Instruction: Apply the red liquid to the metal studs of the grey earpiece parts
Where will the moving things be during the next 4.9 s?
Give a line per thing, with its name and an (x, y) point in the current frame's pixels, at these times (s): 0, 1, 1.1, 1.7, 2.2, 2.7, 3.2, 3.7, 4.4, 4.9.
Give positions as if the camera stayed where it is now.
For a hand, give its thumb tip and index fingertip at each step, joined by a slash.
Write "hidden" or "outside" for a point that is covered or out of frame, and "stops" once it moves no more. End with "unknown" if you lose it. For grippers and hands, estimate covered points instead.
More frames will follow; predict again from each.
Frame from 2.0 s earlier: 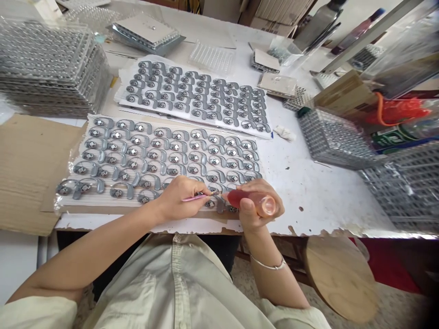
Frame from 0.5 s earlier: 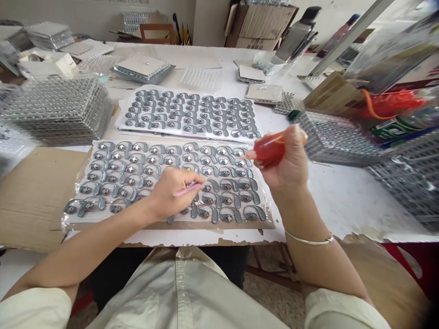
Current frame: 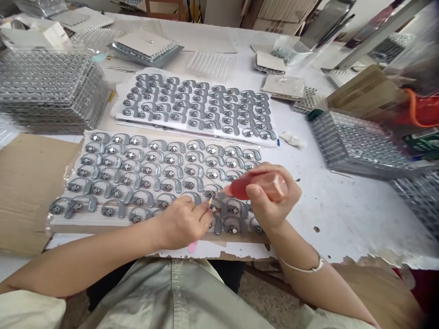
red liquid squeeze bottle: (255, 187) (234, 193) (234, 193) (235, 193) (237, 192) (245, 192) (240, 192) (239, 197) (238, 200) (237, 201)
pink pick tool: (200, 228) (201, 226) (201, 227) (200, 226) (200, 226) (200, 225) (200, 225) (199, 222) (193, 209) (189, 202)
left hand: (208, 214)/(209, 212) (206, 214)/(208, 214) (205, 214)/(208, 213) (205, 214)/(208, 214) (205, 213)/(209, 213) (205, 213)/(206, 214) (203, 212)/(206, 214) (201, 212)/(203, 213) (202, 204)/(206, 207) (200, 200)/(207, 202)
right hand: (244, 183)/(249, 173) (220, 191)/(230, 184) (220, 191)/(230, 185) (221, 189)/(231, 184) (222, 187)/(232, 183) (231, 188)/(241, 184) (226, 187)/(236, 183) (223, 193)/(234, 188) (223, 195)/(233, 191) (222, 197)/(232, 192)

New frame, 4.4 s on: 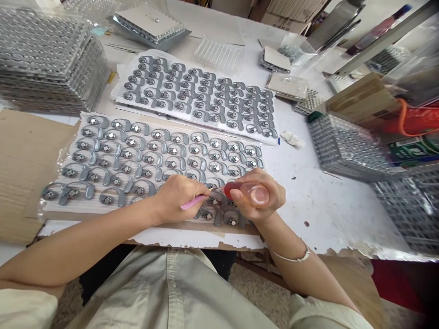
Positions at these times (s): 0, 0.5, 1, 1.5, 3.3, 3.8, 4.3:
red liquid squeeze bottle: (246, 193) (244, 194) (243, 195) (243, 195) hidden (277, 139) (269, 153)
pink pick tool: (195, 201) (192, 193) (192, 189) (191, 188) (8, 135) (206, 191) (206, 196)
left hand: (205, 196)/(209, 200) (204, 193)/(210, 195) (204, 191)/(208, 192) (204, 190)/(207, 192) (61, 126)/(49, 127) (213, 179)/(218, 183) (209, 184)/(218, 181)

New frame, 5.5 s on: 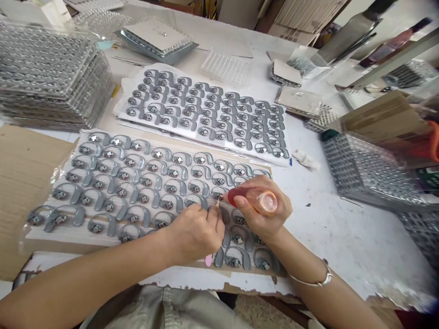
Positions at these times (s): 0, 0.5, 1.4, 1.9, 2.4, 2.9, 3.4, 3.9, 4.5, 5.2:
red liquid squeeze bottle: (251, 199) (253, 197) (257, 198) (260, 200) (258, 202) (260, 206) (258, 209) stops
pink pick tool: (212, 238) (211, 236) (210, 237) (210, 236) (209, 235) (208, 233) (205, 229) (201, 216) (199, 209) (199, 207)
left hand: (216, 223)/(218, 216) (213, 223)/(219, 215) (213, 222)/(218, 215) (212, 220)/(219, 215) (212, 220)/(218, 215) (210, 216)/(216, 215) (206, 216)/(213, 215) (210, 209)/(217, 208) (210, 206)/(215, 205) (210, 206)/(215, 205)
right hand: (233, 194)/(241, 189) (236, 192)/(244, 193) (240, 191)/(248, 195) (245, 194)/(252, 190) (241, 196)/(250, 191) (242, 198)/(251, 195) (240, 201)/(248, 198) (241, 202)/(249, 200) (240, 203)/(246, 201) (240, 206)/(252, 200)

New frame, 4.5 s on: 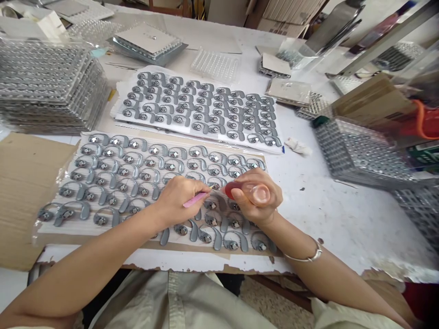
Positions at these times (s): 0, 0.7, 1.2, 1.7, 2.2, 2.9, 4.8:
red liquid squeeze bottle: (247, 192) (248, 193) (244, 192) (247, 193) (252, 185) (288, 153) hidden
pink pick tool: (197, 198) (197, 196) (196, 196) (195, 196) (194, 198) (189, 178) (31, 233)
left hand: (206, 194)/(211, 194) (207, 194)/(211, 193) (206, 194)/(212, 193) (205, 194)/(211, 194) (205, 195)/(212, 194) (220, 188)/(218, 186) (44, 237)/(43, 224)
right hand: (232, 187)/(237, 185) (233, 190)/(242, 182) (229, 189)/(239, 183) (230, 190)/(240, 183) (247, 177)/(249, 177) (302, 138)/(289, 145) unknown

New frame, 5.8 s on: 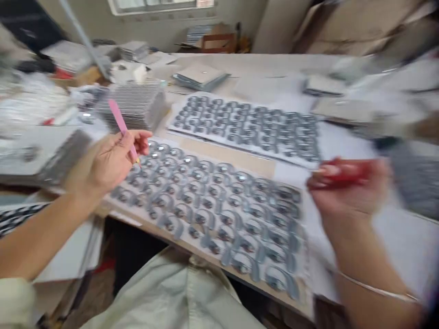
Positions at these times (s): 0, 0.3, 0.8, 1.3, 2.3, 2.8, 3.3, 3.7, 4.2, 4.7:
red liquid squeeze bottle: (346, 174) (349, 168) (297, 180) (280, 186) (268, 189) (268, 189) (271, 188) (269, 189) (271, 188) (275, 190)
pink pick tool: (123, 128) (228, 150) (224, 210) (224, 213) stops
left hand: (137, 135)/(152, 140) (246, 165)/(245, 172) (235, 201)/(240, 200) (235, 203)/(238, 201) (232, 205)/(229, 208) stops
right hand: (401, 150)/(353, 162) (381, 153)/(333, 160) (294, 175)/(293, 172) (269, 185)/(275, 178) (254, 186)/(263, 181) (255, 186)/(264, 181) (257, 184)/(266, 180) (256, 186)/(265, 182) (258, 184)/(267, 181) (262, 185)/(270, 182)

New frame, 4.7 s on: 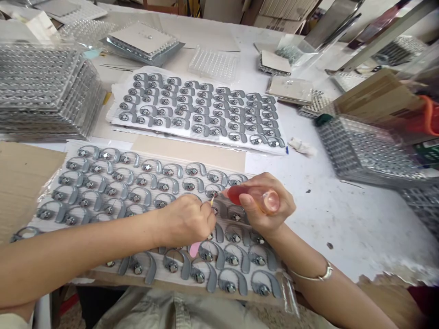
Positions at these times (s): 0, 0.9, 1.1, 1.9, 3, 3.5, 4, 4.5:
red liquid squeeze bottle: (252, 197) (251, 202) (251, 202) (251, 203) (249, 207) (250, 207) (248, 206) (307, 156)
pink pick tool: (202, 228) (199, 225) (199, 223) (197, 216) (193, 199) (193, 198) (193, 199) (188, 190)
left hand: (208, 216)/(203, 217) (205, 211)/(203, 213) (204, 211)/(202, 212) (201, 207)/(205, 210) (205, 201)/(208, 204) (205, 200)/(209, 204) (206, 200)/(209, 204) (207, 197)/(210, 200)
right hand: (237, 193)/(245, 187) (235, 196)/(244, 190) (235, 197)/(244, 191) (235, 198)/(244, 193) (235, 203)/(241, 195) (235, 203)/(241, 195) (232, 203)/(239, 195) (335, 134)/(309, 146)

